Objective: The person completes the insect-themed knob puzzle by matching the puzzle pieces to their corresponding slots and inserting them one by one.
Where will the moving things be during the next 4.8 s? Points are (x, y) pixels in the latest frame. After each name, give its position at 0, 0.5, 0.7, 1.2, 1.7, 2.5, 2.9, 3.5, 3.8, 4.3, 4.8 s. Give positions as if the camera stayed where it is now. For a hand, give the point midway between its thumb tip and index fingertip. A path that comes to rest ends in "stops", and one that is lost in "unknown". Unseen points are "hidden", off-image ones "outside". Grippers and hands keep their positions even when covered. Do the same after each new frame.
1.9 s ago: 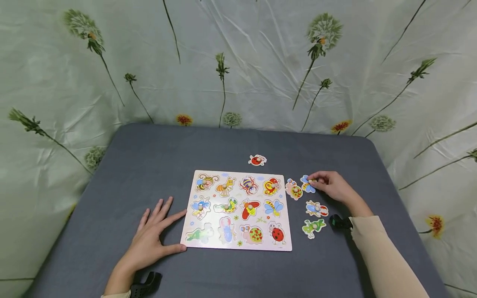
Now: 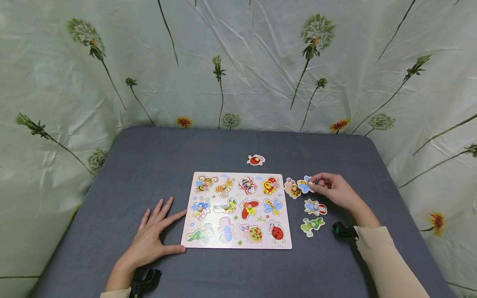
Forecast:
blue and yellow dragonfly puzzle piece: (306, 185) (295, 191) (291, 192) (276, 203) (273, 207) stops
right hand: (309, 186) (298, 191) (294, 193) (279, 203) (273, 207) (273, 210) (274, 211) (276, 211) (289, 203) (308, 206) (311, 226)

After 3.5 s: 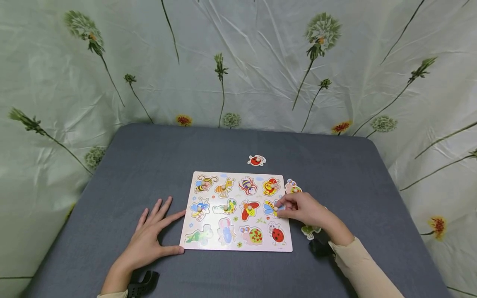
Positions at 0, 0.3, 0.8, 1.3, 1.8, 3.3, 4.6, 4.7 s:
green grasshopper puzzle piece: (311, 229) (311, 229) (311, 229) (312, 229) (312, 229) (330, 226) (313, 221) (308, 220)
right hand: (277, 213) (290, 205) (309, 208) (312, 229) (313, 231) (329, 227) (315, 222) (311, 221)

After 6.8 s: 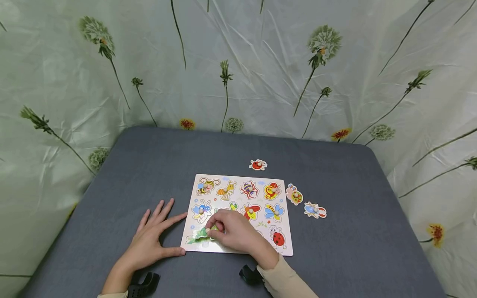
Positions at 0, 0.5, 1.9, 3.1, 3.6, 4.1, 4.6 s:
right hand: (204, 234) (197, 240) (197, 240) (275, 209) (311, 208) (315, 209) (314, 211)

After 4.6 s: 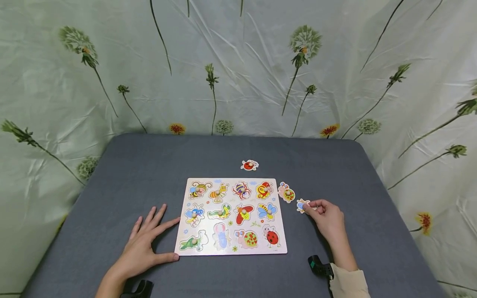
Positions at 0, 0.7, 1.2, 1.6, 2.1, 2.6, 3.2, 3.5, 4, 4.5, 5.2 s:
blue and red beetle puzzle piece: (305, 206) (309, 209) (309, 211) (309, 211) (308, 211) (300, 211) (286, 211) (277, 212) (264, 216) (244, 223) (225, 233)
right hand: (307, 208) (309, 211) (310, 213) (309, 212) (309, 212) (299, 211) (285, 211) (276, 213) (262, 217) (244, 226) (223, 236)

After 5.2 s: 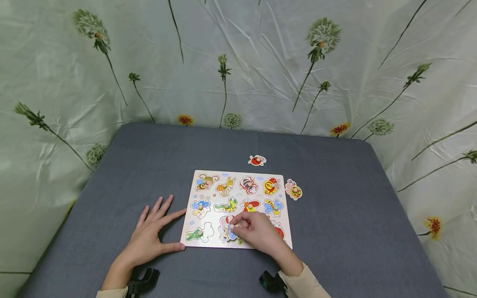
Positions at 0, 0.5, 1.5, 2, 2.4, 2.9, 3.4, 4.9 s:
right hand: (229, 230) (224, 232) (224, 231) (224, 232) (225, 232) (226, 231) (245, 218) (294, 189)

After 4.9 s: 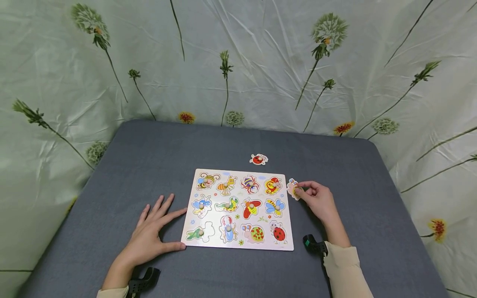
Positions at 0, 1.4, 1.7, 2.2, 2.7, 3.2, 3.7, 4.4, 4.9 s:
pink and yellow snail puzzle piece: (295, 190) (295, 190) (294, 189) (296, 189) (298, 190) (297, 197) (289, 200) (270, 216) (259, 224)
right hand: (296, 189) (295, 192) (295, 192) (298, 192) (300, 192) (299, 199) (291, 203) (269, 217) (258, 227)

